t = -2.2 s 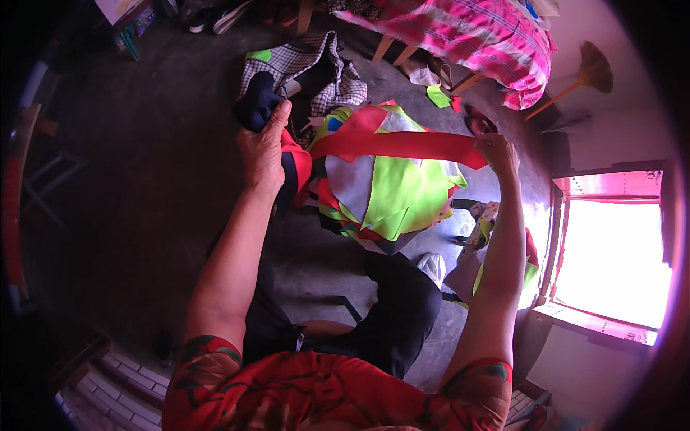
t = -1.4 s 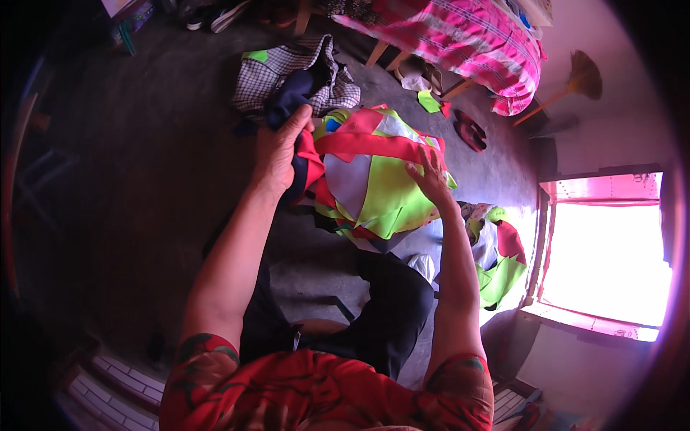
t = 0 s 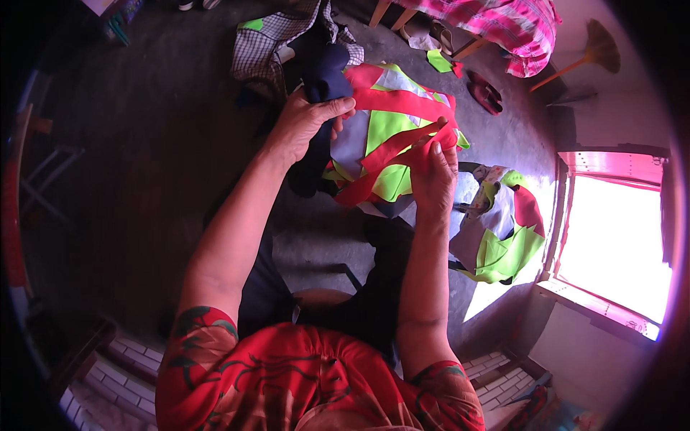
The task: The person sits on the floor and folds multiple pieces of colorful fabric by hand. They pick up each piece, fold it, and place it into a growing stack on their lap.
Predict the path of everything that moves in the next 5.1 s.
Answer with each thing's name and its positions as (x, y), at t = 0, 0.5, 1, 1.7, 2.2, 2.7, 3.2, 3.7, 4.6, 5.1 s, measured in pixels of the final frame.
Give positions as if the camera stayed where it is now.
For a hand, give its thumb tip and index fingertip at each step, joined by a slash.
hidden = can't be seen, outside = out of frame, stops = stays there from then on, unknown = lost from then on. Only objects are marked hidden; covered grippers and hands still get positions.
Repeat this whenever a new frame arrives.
long red fabric strip: (397, 149) (388, 150) (384, 146) (378, 94) (356, 93) (349, 108) (364, 116) (362, 122) (396, 86) (396, 86)
navy blue fabric piece: (327, 81) (340, 90) (363, 112) (340, 91) (322, 83) (304, 78) (305, 79) (309, 81) (308, 78) (360, 102)
dark navy fabric panel: (309, 167) (311, 172) (317, 188) (320, 172) (311, 167) (303, 161) (304, 159) (309, 155) (305, 164) (329, 188)
left hand: (352, 101)/(348, 100) (366, 123)/(361, 112) (375, 159)/(373, 144) (366, 127)/(358, 104) (347, 113)/(343, 103) (333, 99)/(329, 94) (333, 97)/(328, 92) (337, 99)/(332, 92) (343, 97)/(337, 93) (382, 140)/(378, 124)
right hand: (437, 144)/(440, 120) (415, 139)/(421, 115) (434, 140)/(446, 112) (447, 44)/(439, 44) (440, 47)/(450, 38) (380, 75)/(395, 78) (409, 76)/(415, 78) (406, 78)/(400, 75) (441, 96)/(445, 88) (348, 164)/(363, 133)

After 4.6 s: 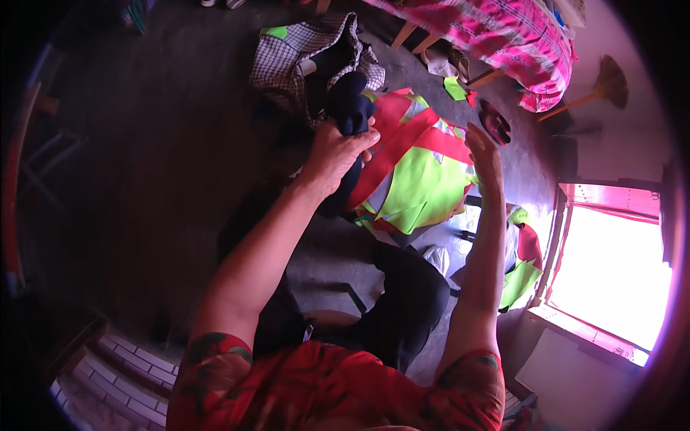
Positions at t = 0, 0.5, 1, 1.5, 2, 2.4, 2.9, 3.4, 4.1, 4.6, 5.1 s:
navy blue fabric piece: (349, 108) (401, 143) (406, 155) (411, 171) (407, 183) (404, 179) (382, 205) (418, 184) (397, 165) (378, 141) (373, 139)
dark navy fabric panel: (337, 196) (357, 220) (361, 210) (376, 215) (373, 215) (370, 215) (396, 203) (370, 215) (368, 208) (375, 206) (334, 179)
left hand: (384, 134)/(376, 127) (415, 180)/(411, 163) (409, 162)/(407, 135) (409, 144)/(412, 137) (417, 149)/(415, 154) (399, 127)/(390, 145) (362, 101)/(359, 101) (405, 174)/(411, 144) (385, 139)/(390, 129) (346, 98)/(343, 96) (341, 88)/(334, 90)
right hand: (467, 136)/(470, 126) (379, 200)/(393, 168) (409, 178)/(406, 156) (417, 177)/(410, 156) (411, 179)/(415, 167) (413, 184)/(420, 167) (448, 175)/(435, 162) (439, 172)/(420, 159) (394, 186)/(405, 178) (393, 184)/(398, 175) (402, 178)/(417, 169)

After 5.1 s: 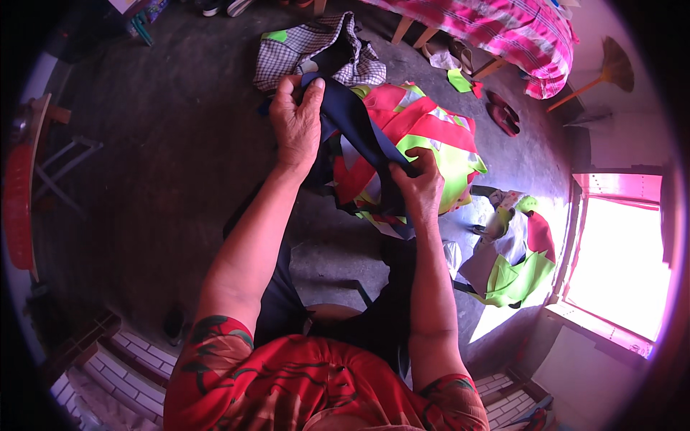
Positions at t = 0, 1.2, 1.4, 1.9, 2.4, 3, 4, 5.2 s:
navy blue fabric piece: (354, 124) (424, 100) (424, 132) (411, 148) (444, 145) stops
dark navy fabric panel: (321, 167) (321, 165) (327, 163) (341, 156) (354, 151) (399, 156) (377, 182) (377, 185)
left hand: (320, 80)/(315, 83) (352, 96)/(344, 90) (351, 147)/(356, 138) (337, 150)/(338, 138) (371, 118)/(375, 112) (395, 158)/(403, 122) (399, 163)/(398, 156) (386, 153)/(381, 144)
right hand: (395, 166)/(410, 156) (521, 126)/(521, 109) (498, 163)/(492, 145) (464, 182)/(457, 154) (392, 163)/(374, 152) (412, 161)/(422, 137) (391, 180)/(398, 130) (408, 176)/(408, 131)

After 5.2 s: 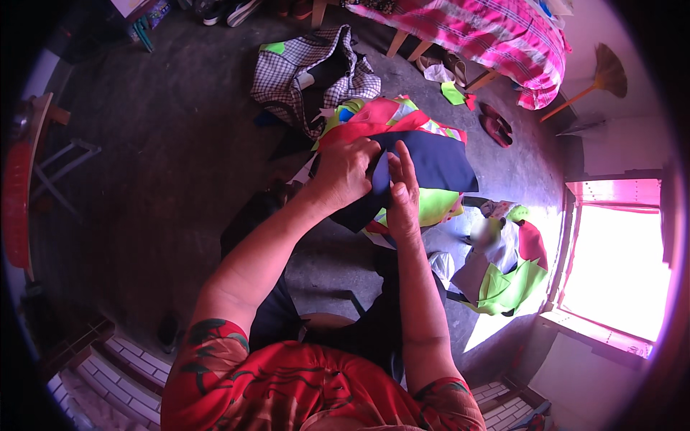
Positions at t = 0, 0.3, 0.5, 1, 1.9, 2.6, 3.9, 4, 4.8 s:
dark navy fabric panel: (369, 196) (371, 205) (376, 204) (381, 200) (382, 208) (374, 212) stops
left hand: (378, 165)/(373, 157) (385, 174)/(386, 161) (390, 172)/(384, 165) (395, 176)/(392, 165) (413, 180)/(412, 179) (409, 182)/(407, 179) stops
right hand: (399, 187)/(400, 144) (384, 179)/(397, 152) (393, 177)/(399, 160) (414, 173)/(407, 170) (414, 175)/(407, 169) (406, 177)/(399, 168) unknown

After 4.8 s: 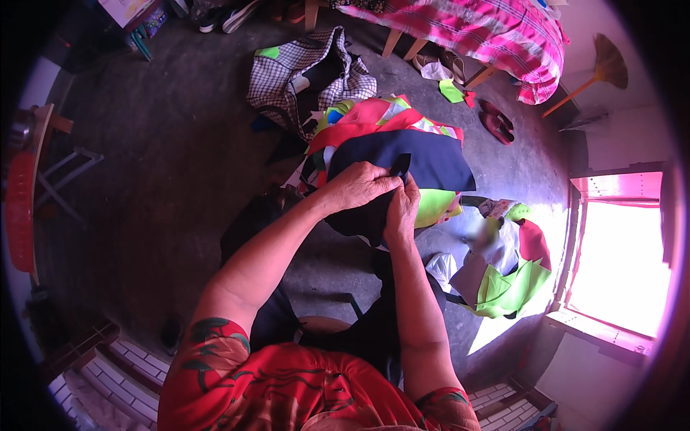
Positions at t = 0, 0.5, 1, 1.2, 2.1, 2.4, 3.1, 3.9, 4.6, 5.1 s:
dark navy fabric panel: (364, 213) (364, 214) (364, 213) (364, 213) (363, 214) (363, 214) (362, 213) (369, 196) (356, 142) (391, 116)
left hand: (395, 183)/(393, 182) (395, 184)/(393, 181) (396, 184)/(394, 181) (396, 184)/(393, 181) (395, 184)/(392, 182) (395, 184)/(391, 184) (394, 184)/(389, 185) (368, 167)/(361, 164) (315, 116)/(309, 107) (333, 126)/(327, 116)
right hand: (395, 178)/(389, 168) (395, 178)/(389, 169) (394, 178)/(388, 168) (395, 178)/(389, 168) (394, 178)/(389, 168) (394, 179)/(388, 169) (394, 178)/(388, 169) (406, 170)/(395, 168) (403, 84)/(394, 93) (468, 81)/(460, 83)

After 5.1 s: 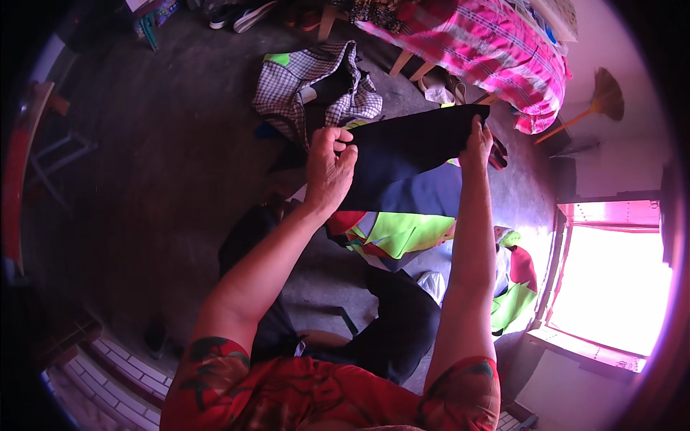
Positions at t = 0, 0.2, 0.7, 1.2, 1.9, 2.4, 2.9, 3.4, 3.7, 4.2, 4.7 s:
dark navy fabric panel: (404, 143) (403, 146) (385, 162) (382, 165) (408, 175) stops
left hand: (351, 149)/(347, 138) (353, 155)/(348, 146) (365, 168)/(359, 159) (363, 165)/(359, 161) (360, 164)/(358, 161) (357, 165)/(355, 163) (357, 164)/(356, 163) (361, 167)/(360, 168) (362, 168)/(360, 170) (364, 171)/(362, 171) (369, 175)/(366, 175)
right hand: (477, 114)/(468, 115) (475, 123)/(468, 125) (402, 166)/(420, 141) (391, 176)/(409, 150) (496, 297)/(509, 295) (494, 289)/(502, 295) (496, 297)/(494, 301) (503, 297)/(501, 298) (508, 302)/(505, 303) (503, 291)/(509, 292) (515, 283)/(520, 282)

